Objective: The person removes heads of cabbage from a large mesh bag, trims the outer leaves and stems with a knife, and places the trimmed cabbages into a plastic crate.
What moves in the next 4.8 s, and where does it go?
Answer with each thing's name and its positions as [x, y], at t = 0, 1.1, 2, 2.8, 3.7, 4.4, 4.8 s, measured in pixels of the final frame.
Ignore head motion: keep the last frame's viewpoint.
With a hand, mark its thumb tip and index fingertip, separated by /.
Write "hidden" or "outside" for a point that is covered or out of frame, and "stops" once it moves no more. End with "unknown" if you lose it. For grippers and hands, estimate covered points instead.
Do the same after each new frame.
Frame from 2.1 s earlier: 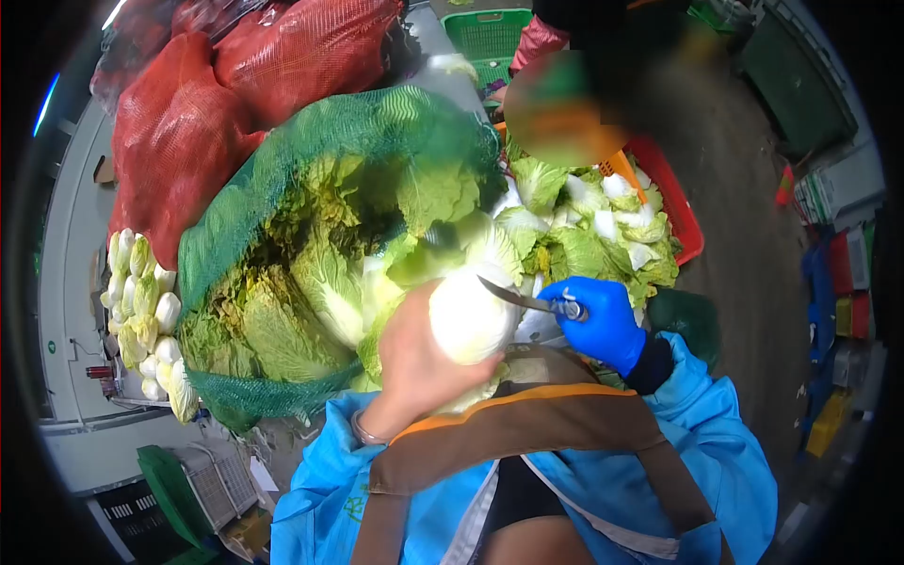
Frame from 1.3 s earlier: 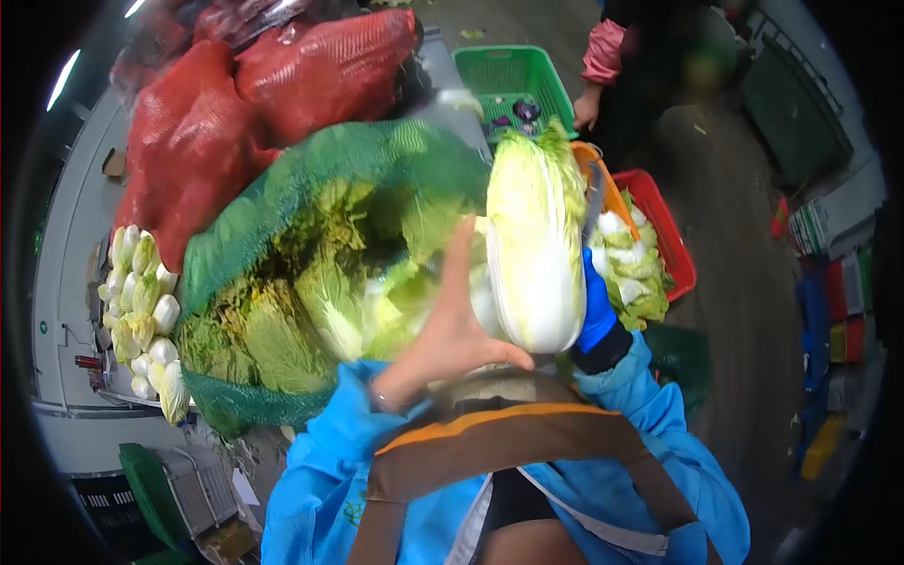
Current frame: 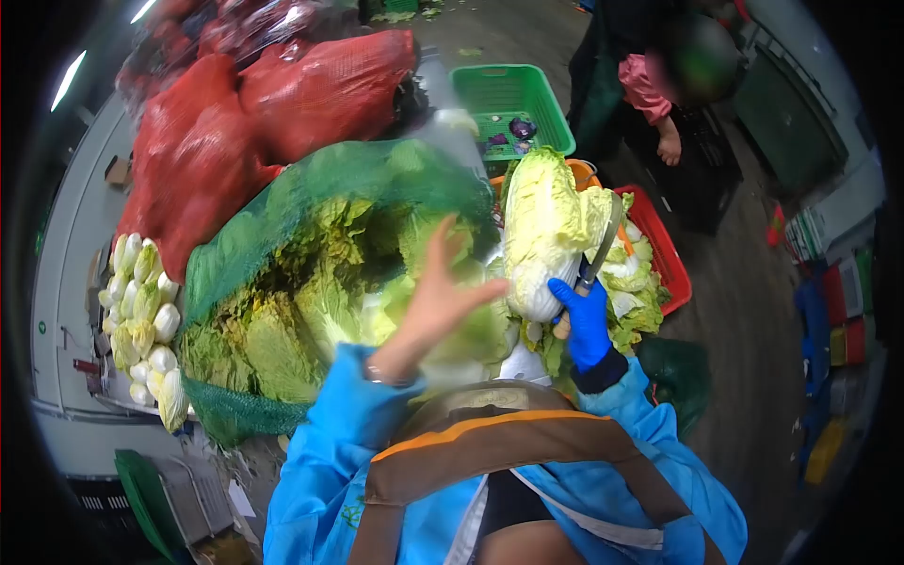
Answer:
curved knife: [596, 258] hidden [631, 276] [608, 306] [639, 301] [616, 314] [637, 283]
pale napa cabbage: [542, 237] [556, 242] [589, 243] [573, 280] [605, 274] [577, 321] [581, 335]
left hand: [505, 286]/[451, 216] [513, 358]/[515, 350] [615, 240]/[582, 196] [549, 264]/[534, 238] [594, 278]/[567, 221] [556, 268]/[567, 273] [577, 258]/[559, 248]
right hand: [554, 279]/[561, 253] [584, 277]/[551, 268] [601, 306]/[604, 272] [597, 317]/[600, 337] [632, 306]/[607, 298] [603, 342]/[580, 325] [625, 318]/[605, 293]

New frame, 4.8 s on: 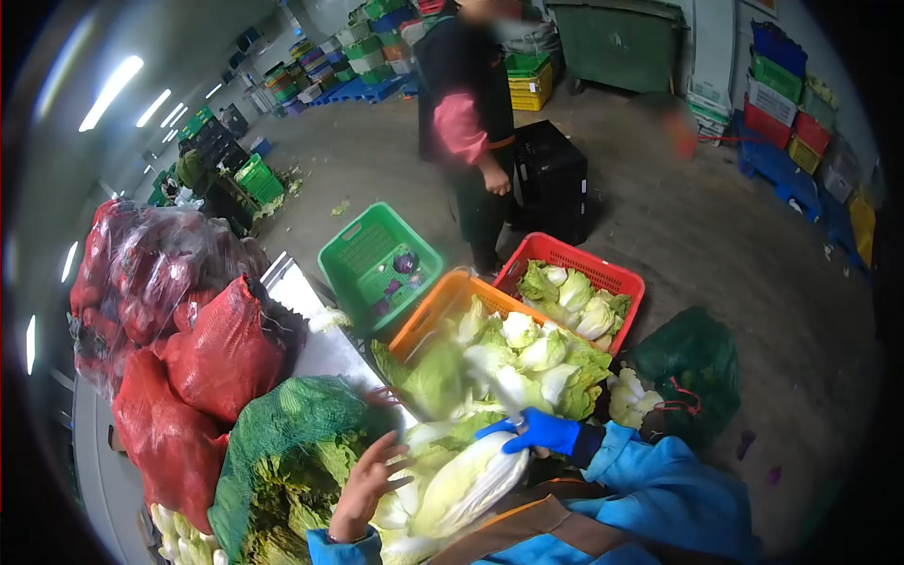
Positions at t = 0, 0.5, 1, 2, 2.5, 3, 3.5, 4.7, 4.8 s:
curved knife: [506, 403] [479, 429] [474, 466] [383, 450] [393, 471] hidden hidden hidden hidden
pale napa cabbage: [469, 484] [457, 495] [374, 526] [349, 491] [355, 483] [393, 465] [573, 416] [653, 433] [664, 440]
bunch of loose cabbage leaves: hidden hidden hidden [306, 560] [306, 560] [306, 560] [409, 506] [499, 372] [496, 349]
left hand: [383, 463]/[397, 436] [471, 504]/[461, 475] [383, 538]/[368, 504] [367, 549]/[287, 497] [354, 512]/[324, 492] [373, 502]/[354, 490] [462, 511]/[410, 474] [525, 408]/[539, 394] [499, 390]/[524, 375]
right hand: [504, 447]/[483, 430] [471, 472]/[455, 455] [464, 474]/[455, 464] [385, 480]/[379, 471] [389, 493]/[386, 479] [426, 457]/[387, 466] [598, 418]/[570, 404] [672, 435]/[651, 426] [677, 446]/[658, 437]

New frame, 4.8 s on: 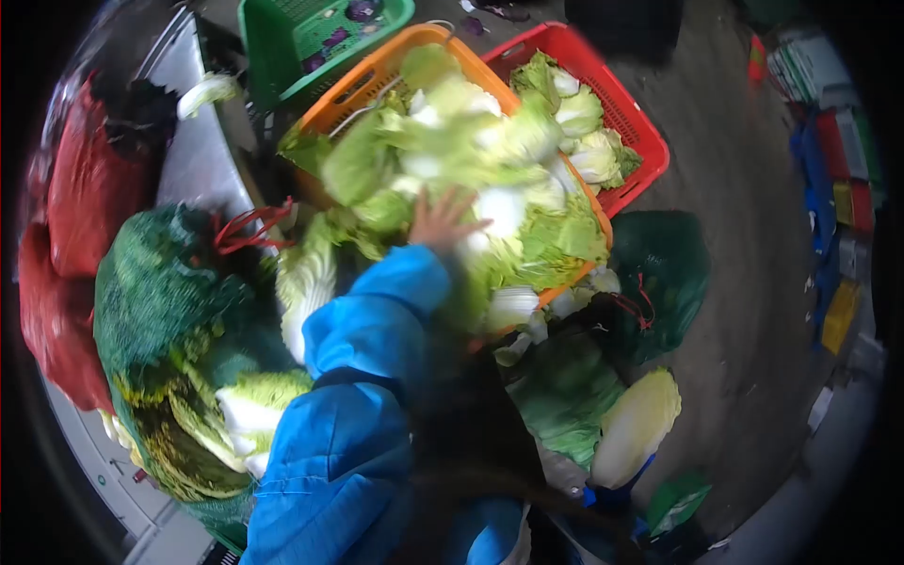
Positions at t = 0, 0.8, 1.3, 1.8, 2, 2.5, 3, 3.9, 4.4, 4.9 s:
curved knife: hidden [542, 375] [159, 499] [107, 496] hidden [104, 509] [69, 395] [99, 347] [88, 356] hidden
pale napa cabbage: [636, 428] [443, 375] [156, 520] [184, 531] [187, 537] [173, 543] [173, 537] [126, 496] hidden hidden
bunch of loose cabbage leaves: [459, 169] [350, 218] stops
left hand: [446, 231]/[490, 221] [387, 433]/[380, 330] [168, 537]/[158, 511] [191, 546]/[191, 523] [202, 558]/[191, 527] [199, 563]/[178, 515] [184, 556]/[172, 526] [115, 485]/[111, 470] [142, 532]/[119, 509] [99, 344]/[107, 328]
right hand: [645, 446]/[631, 418] [491, 445]/[499, 370] [177, 513]/[171, 481] [122, 509]/[117, 489] [104, 496]/[98, 478] [138, 532]/[131, 519] [87, 411]/[87, 396] [125, 370]/[125, 356] [102, 380]/[99, 360] unknown

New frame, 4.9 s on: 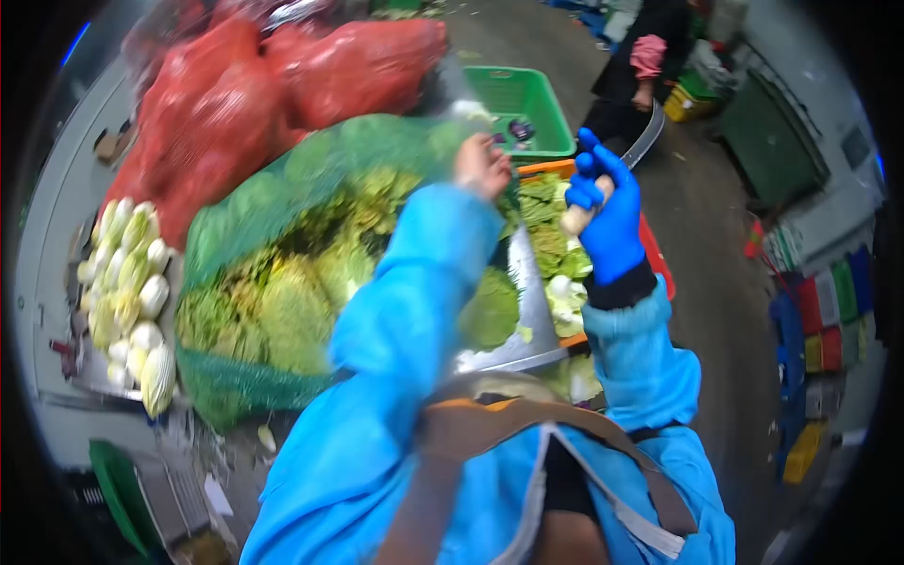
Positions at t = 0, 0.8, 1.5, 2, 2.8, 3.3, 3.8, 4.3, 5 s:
curved knife: [629, 158] [635, 214] [621, 218] [621, 215] [605, 214] [604, 204] [633, 206] [635, 185] [616, 207]
left hand: [487, 137]/[491, 140] [623, 288]/[640, 269] [599, 349]/[619, 326] [599, 345]/[615, 328] [592, 301]/[595, 285] [593, 283]/[592, 259] [619, 312]/[607, 305] [622, 348]/[626, 325] [616, 358]/[643, 323]
right hand: [591, 158]/[582, 157] [642, 194]/[641, 191] [615, 196]/[614, 199] [612, 192]/[608, 194] [599, 194]/[596, 194] [589, 184]/[585, 193] [618, 181]/[616, 189] [610, 166]/[607, 164] [611, 183]/[610, 189]

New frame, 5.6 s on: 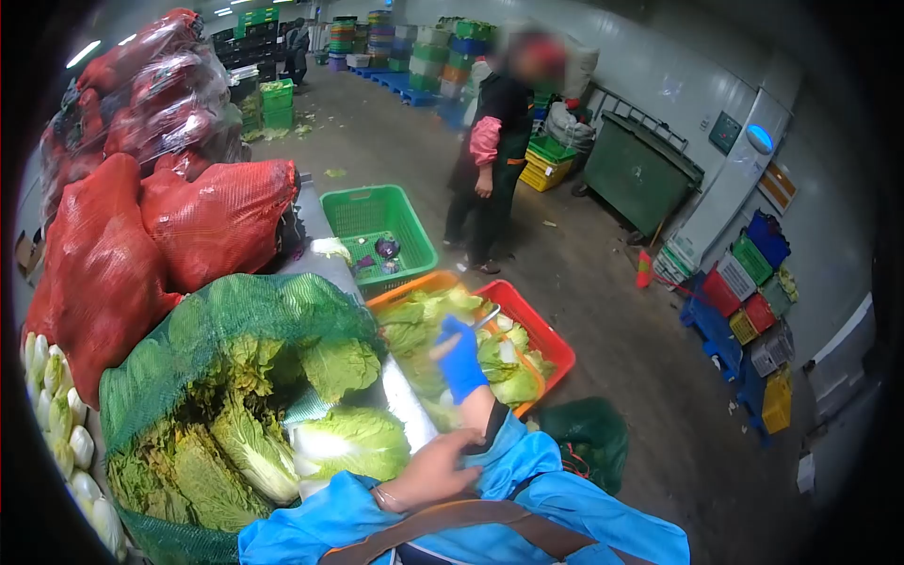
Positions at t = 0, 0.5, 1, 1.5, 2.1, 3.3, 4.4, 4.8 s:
curved knife: [470, 329] [445, 352] [406, 375] [303, 447] [330, 415] hidden hidden [444, 354]
leafy green napa cabbage: [339, 364] [339, 364] [339, 364] [339, 364] [339, 364] [326, 349] [306, 442] [389, 431]
broad green and white cabbage piece: [349, 446] [349, 446] [349, 446] [343, 442] [400, 410] [411, 405] [411, 405] hidden
left hand: [479, 469]/[481, 444] [482, 475]/[465, 459] [420, 429]/[415, 418] [289, 494]/[284, 487] [222, 461]/[188, 433] [308, 339]/[328, 336] [292, 495]/[279, 473] [368, 468]/[359, 434]
right hand: [451, 316]/[447, 325] [425, 344]/[421, 348] [405, 350]/[403, 356] [313, 475]/[304, 474] [333, 443]/[327, 439] [354, 314]/[361, 321] [386, 448]/[379, 446] [432, 391]/[425, 366]

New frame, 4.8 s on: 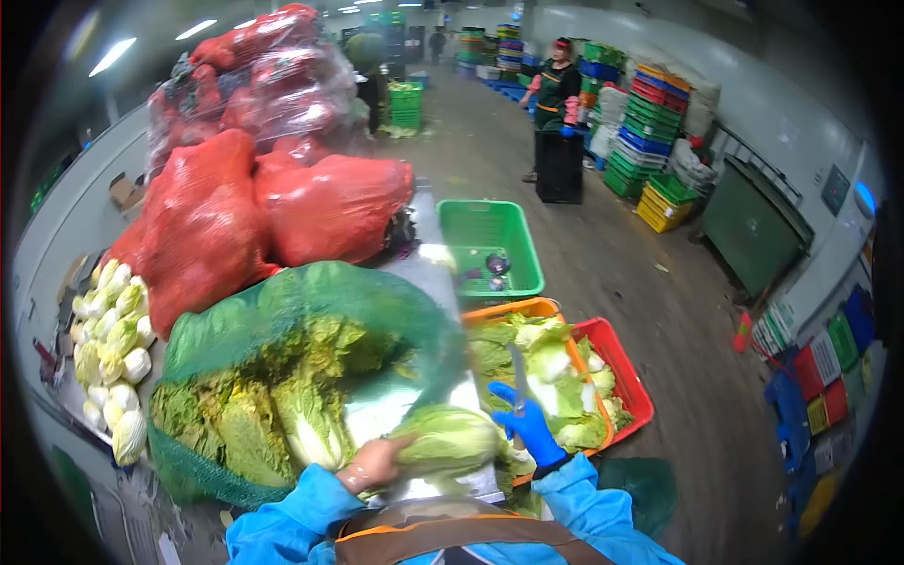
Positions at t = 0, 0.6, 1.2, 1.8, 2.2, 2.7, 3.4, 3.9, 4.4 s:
curved knife: [518, 384] [477, 409] [519, 407] [454, 411] [471, 399] [472, 400] [470, 404] [505, 370] [522, 426]
leafy green napa cabbage: [441, 442] [423, 435] [439, 435] [411, 457] [418, 454] [418, 457] [429, 455] [454, 445] [444, 445]
left hand: [407, 470]/[412, 437] [421, 423]/[409, 424] [428, 460]/[414, 424] [410, 457]/[395, 440] [412, 421]/[399, 428] [403, 417]/[394, 414] [439, 381]/[445, 390] [453, 457]/[422, 407] [448, 468]/[432, 428]
right hand: [494, 417]/[496, 391] [465, 429]/[461, 420] [492, 436]/[504, 409] [445, 435]/[454, 405] [457, 433]/[462, 410] [457, 434]/[462, 411] [456, 426]/[461, 394] [489, 400]/[493, 386] [520, 403]/[520, 410]

